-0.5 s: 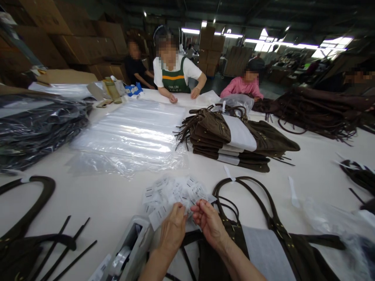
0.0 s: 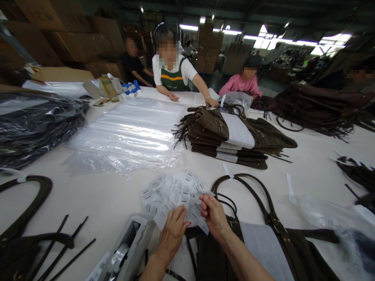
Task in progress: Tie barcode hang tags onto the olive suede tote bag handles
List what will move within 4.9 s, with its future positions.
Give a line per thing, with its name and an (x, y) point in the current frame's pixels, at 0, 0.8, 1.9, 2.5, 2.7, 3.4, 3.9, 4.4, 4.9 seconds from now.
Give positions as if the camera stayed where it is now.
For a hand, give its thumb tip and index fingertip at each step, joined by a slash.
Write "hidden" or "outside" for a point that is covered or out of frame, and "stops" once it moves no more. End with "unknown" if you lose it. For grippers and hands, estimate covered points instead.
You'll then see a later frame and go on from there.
white barcode hang tag: (203, 224) hidden (281, 265) (271, 269) (268, 270) (259, 273) (260, 261) (258, 258) (253, 254)
left hand: (185, 221)/(187, 211) (183, 227)/(188, 216) (259, 263)/(259, 269) (223, 227)/(226, 222) (222, 227)/(224, 218) (222, 227)/(227, 223) (221, 234)/(223, 237) (227, 244)/(230, 243) (231, 249)/(231, 243)
right hand: (204, 196)/(202, 201) (242, 185)/(239, 188) outside/(266, 274) (264, 241)/(257, 241) (261, 240)/(254, 243) (247, 233)/(241, 233) (261, 246)/(251, 241) (261, 251)/(256, 247) (257, 259)/(252, 259)

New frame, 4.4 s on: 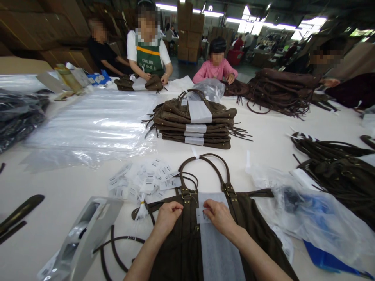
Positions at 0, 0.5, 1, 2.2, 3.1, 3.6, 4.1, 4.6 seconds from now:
white barcode hang tag: (203, 215) (200, 214) (198, 212) (195, 203) stops
left hand: (180, 210)/(183, 209) (182, 213)/(184, 209) (188, 209)/(193, 211) (191, 207)/(196, 208) (191, 209)/(193, 215) (192, 209)/(194, 214) (188, 211)/(192, 214) (187, 209)/(191, 215)
right hand: (206, 210)/(203, 208) (202, 217)/(199, 217) (201, 214)/(199, 218) (199, 205)/(197, 206) (193, 207)/(194, 210) stops

